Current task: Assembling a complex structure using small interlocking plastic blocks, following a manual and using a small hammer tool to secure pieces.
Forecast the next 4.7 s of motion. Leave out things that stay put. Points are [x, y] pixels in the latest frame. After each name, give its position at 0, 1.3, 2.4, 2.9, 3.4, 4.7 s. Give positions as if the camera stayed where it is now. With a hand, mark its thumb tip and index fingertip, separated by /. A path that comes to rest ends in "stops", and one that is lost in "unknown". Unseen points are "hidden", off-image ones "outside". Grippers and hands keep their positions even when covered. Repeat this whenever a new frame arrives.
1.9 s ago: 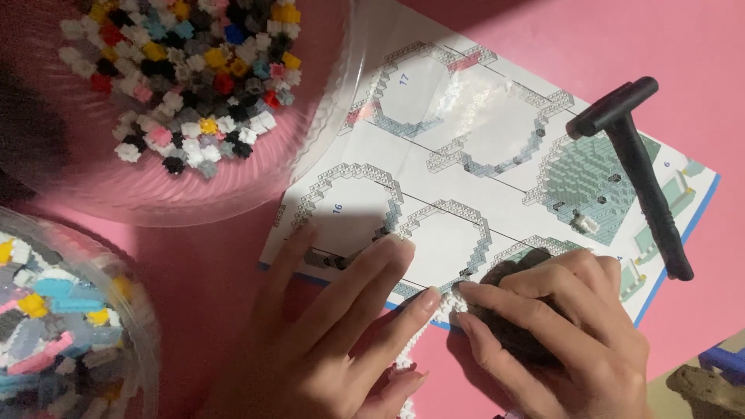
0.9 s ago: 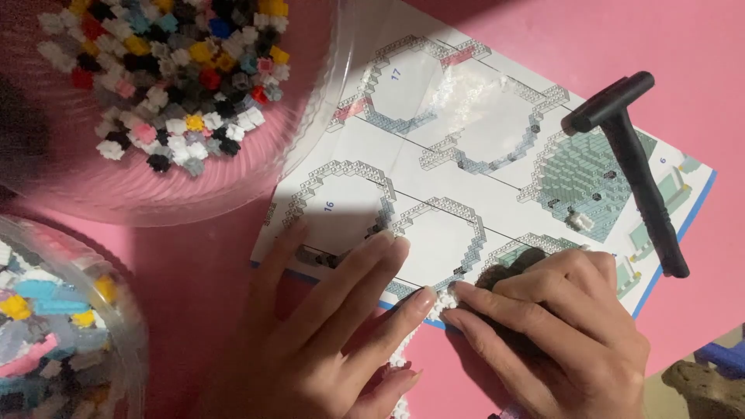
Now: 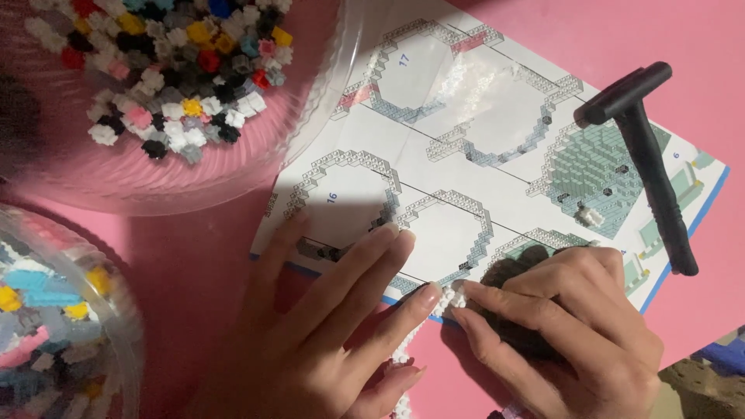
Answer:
small black hammer: [643, 147] [643, 147] [589, 359] [544, 330] [719, 150] [725, 139]
white and purple block ring: [452, 355] [458, 361] [475, 388] [474, 392] [479, 393] [462, 369]
small white block: hidden hidden [613, 262] [613, 262] [613, 262] [480, 293]
left hand: [413, 355]/[426, 297] [432, 359]/[430, 297] [424, 351]/[425, 328] [421, 354]/[427, 324] [424, 354]/[434, 332] [426, 357]/[424, 314]
right hand: [456, 307]/[470, 290] [464, 294]/[476, 297] [659, 391]/[625, 356] [622, 369]/[605, 344] outside [477, 316]/[493, 278]

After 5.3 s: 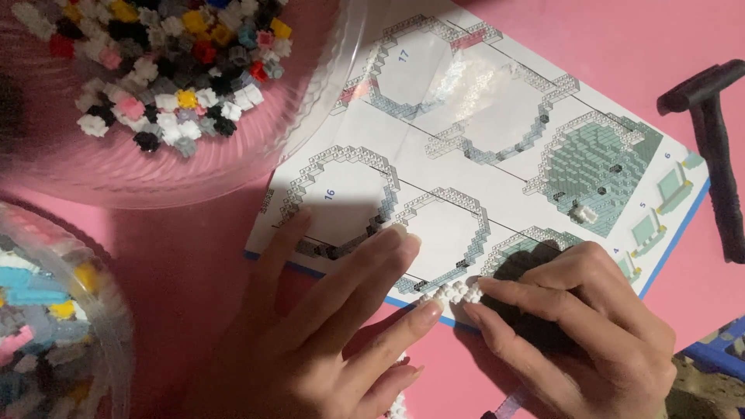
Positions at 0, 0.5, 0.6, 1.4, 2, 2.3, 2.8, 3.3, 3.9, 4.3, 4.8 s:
small black hammer: [714, 142] [714, 142] [714, 142] [714, 142] [714, 142] [650, 232] [572, 343] [568, 325] [680, 278] [640, 169] [640, 169]
white and purple block ring: [459, 365] [459, 363] [459, 364] [462, 367] [471, 375] [475, 384] [474, 397] [473, 395] [470, 397] [474, 399] [464, 382]
small white block: [473, 292] [471, 289] [471, 290] [470, 291] [481, 309] stops
left hand: [424, 362]/[431, 306] [427, 357]/[429, 308] [424, 357]/[430, 308] [430, 356]/[426, 313] [425, 365]/[428, 318] [425, 361]/[431, 331] [426, 369]/[429, 338] [422, 370]/[446, 324] [421, 367]/[423, 336] [426, 366]/[429, 338] [427, 370]/[425, 325]
right hand: [461, 309]/[482, 276] [460, 305]/[480, 274] [462, 307]/[480, 276] [470, 309]/[484, 287] [702, 250]/[718, 221] unknown

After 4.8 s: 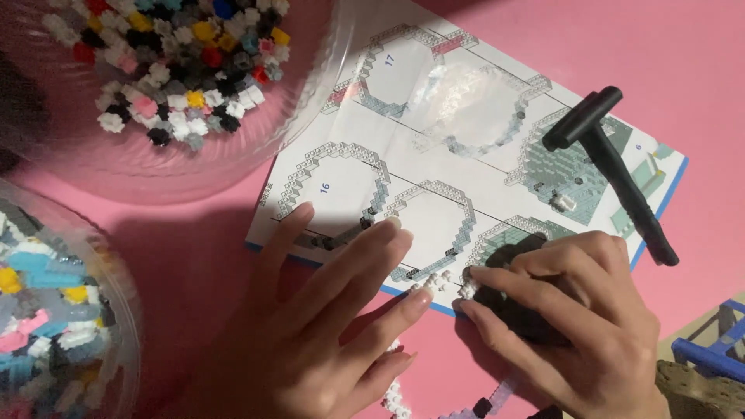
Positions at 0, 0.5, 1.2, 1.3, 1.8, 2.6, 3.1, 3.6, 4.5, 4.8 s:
small black hammer: [610, 163] [610, 163] [610, 163] [610, 163] [610, 163] [610, 163] [610, 163] [574, 233] [527, 322] [705, 135]
white and purple block ring: [453, 353] [448, 345] [445, 345] [444, 344] [446, 345] [457, 347] [468, 351] [468, 364] [459, 363] [465, 368]
small white block: [468, 289] [455, 275] stops
left hand: [419, 345]/[415, 300] [420, 346]/[421, 301] [420, 346]/[418, 298] [420, 344]/[416, 295] [422, 346]/[415, 298] [428, 351]/[415, 303] [423, 354]/[422, 301] [425, 352]/[411, 310] [414, 355]/[405, 314] [419, 349]/[408, 318]
right hand: [467, 311]/[477, 271] [456, 292]/[462, 260] [449, 292]/[460, 262] [451, 290]/[460, 261] [450, 290]/[459, 260] [599, 244]/[631, 199] [621, 226]/[628, 215] [648, 339]/[630, 332] [583, 344]/[563, 336] [741, 225]/[728, 217]

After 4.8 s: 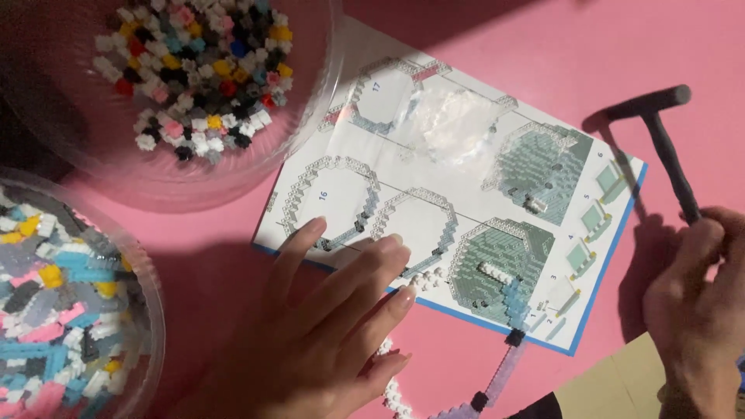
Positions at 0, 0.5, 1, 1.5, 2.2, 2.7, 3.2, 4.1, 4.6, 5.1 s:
small black hammer: [663, 145] [647, 139] [647, 139] [647, 139] [647, 139] [647, 139] [647, 139] [695, 213] [614, 332] [532, 305]
white and purple block ring: [448, 349] [448, 349] [447, 351] [443, 353] [443, 356] [443, 354] [444, 353] [439, 343] [429, 343] [430, 346]
small white block: [536, 204] [535, 209] [469, 265] [450, 273] [451, 272] [445, 267] [442, 263] [449, 274] stops
left hand: [409, 338]/[396, 305] [408, 344]/[405, 296] [412, 348]/[401, 298] [409, 347]/[403, 292] [408, 342]/[397, 296] [410, 342]/[400, 293] [411, 336]/[397, 291] [388, 316]/[381, 300] [379, 320]/[373, 303] [380, 313]/[376, 298]
right hand: [700, 224]/[690, 218] [526, 211]/[533, 201] [477, 277]/[476, 279] [468, 290]/[463, 239] [449, 290]/[463, 263] [446, 286]/[456, 263] [443, 280]/[454, 259] [628, 279]/[627, 287] [623, 346]/[621, 353] [616, 373]/[576, 311]

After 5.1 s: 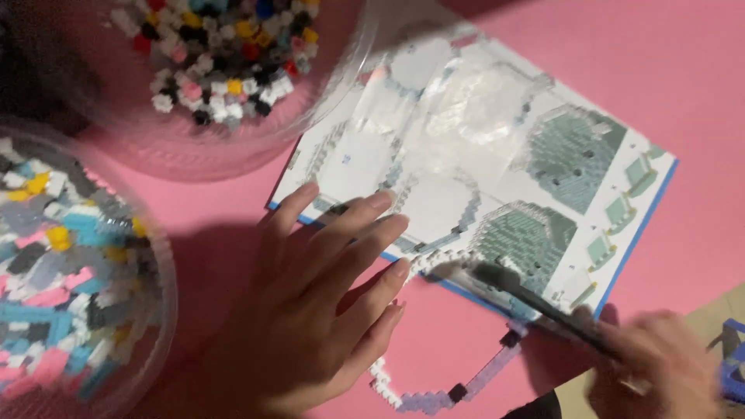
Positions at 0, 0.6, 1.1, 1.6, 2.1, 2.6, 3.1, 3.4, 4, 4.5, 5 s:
small black hammer: [541, 305] [564, 313] [645, 136] [636, 107] stops
white and purple block ring: [445, 332] [438, 331] [432, 341] [420, 307] [416, 320] stops
left hand: [403, 290]/[403, 273] [403, 283]/[407, 269] [403, 294]/[392, 294] [414, 272]/[390, 226] [420, 300]/[403, 204] [416, 295]/[398, 201] [417, 287]/[385, 205] [412, 291]/[388, 203] [409, 286]/[392, 209] stops
right hand: [621, 379]/[586, 315] [633, 359]/[626, 334] [672, 209]/[677, 209] [571, 268]/[574, 223] [485, 323]/[490, 199] [489, 268]/[458, 178] [501, 270]/[477, 187] [485, 293]/[461, 190] [484, 289]/[475, 190] [453, 256]/[488, 225] [458, 252]/[481, 238]

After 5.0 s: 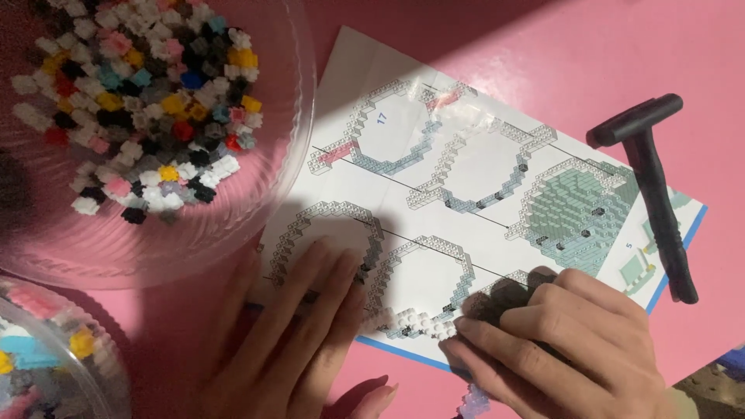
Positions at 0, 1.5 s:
left hand: [389, 380]/[362, 289] outside/[354, 383]
right hand: [442, 341]/[468, 324] [229, 151]/[219, 122]

